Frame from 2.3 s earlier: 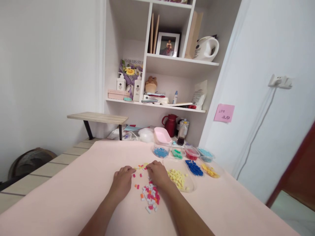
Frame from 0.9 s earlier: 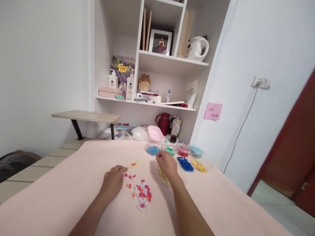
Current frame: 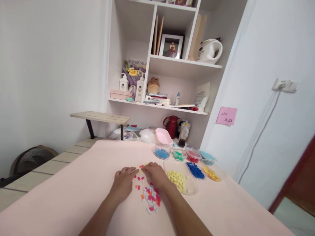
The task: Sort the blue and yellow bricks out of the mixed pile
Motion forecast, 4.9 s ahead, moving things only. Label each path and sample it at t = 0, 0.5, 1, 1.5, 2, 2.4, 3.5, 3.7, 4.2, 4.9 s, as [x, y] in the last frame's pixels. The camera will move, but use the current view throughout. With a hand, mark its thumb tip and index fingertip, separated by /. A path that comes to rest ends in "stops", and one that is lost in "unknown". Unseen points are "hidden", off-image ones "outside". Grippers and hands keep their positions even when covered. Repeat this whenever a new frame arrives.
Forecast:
left hand: [126, 181]/[140, 172] [127, 178]/[139, 171] [129, 176]/[137, 174] stops
right hand: [148, 174]/[142, 171] [148, 173]/[142, 169] [150, 166]/[147, 168] [147, 171]/[143, 169] [149, 168]/[145, 169] [164, 162]/[159, 158] [150, 173]/[144, 172] [150, 174]/[145, 173] [170, 163]/[166, 162] [149, 175]/[143, 173]

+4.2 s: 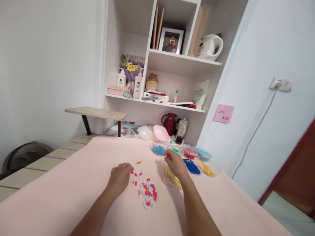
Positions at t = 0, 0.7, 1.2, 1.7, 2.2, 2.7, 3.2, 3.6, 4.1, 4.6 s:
right hand: [168, 160]/[163, 158] [146, 171]/[140, 169] [149, 171]/[147, 169] [165, 161]/[159, 154] [147, 171]/[139, 163] [153, 166]/[147, 159] [152, 171]/[145, 165] [148, 169]/[143, 168] [148, 168]/[144, 169] [170, 156]/[167, 156]

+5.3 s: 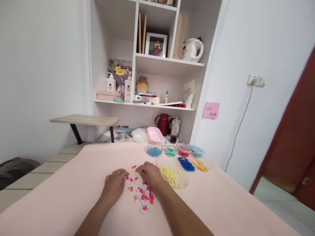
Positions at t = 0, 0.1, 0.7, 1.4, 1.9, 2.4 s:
pile of mixed small bricks: [144, 195] [144, 195] [144, 195] [140, 195] [132, 175] [138, 173]
left hand: [122, 178]/[129, 176] [122, 178]/[129, 176] [122, 178]/[129, 176] [113, 175]/[120, 168] [117, 175]/[124, 170] [119, 178]/[129, 170]
right hand: [142, 173]/[137, 171] [142, 174]/[136, 173] [157, 158]/[154, 159] [137, 216]/[133, 185] [129, 176]/[128, 172] [141, 157]/[136, 159]

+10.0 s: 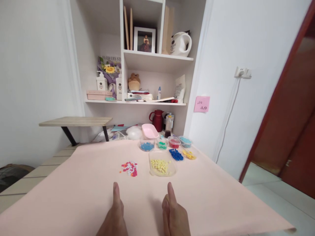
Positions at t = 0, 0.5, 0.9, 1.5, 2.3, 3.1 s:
right hand: [166, 204]/[172, 186] [164, 203]/[170, 183] [166, 202]/[171, 183] [165, 202]/[172, 183] [165, 202]/[171, 183] [164, 202]/[166, 181]

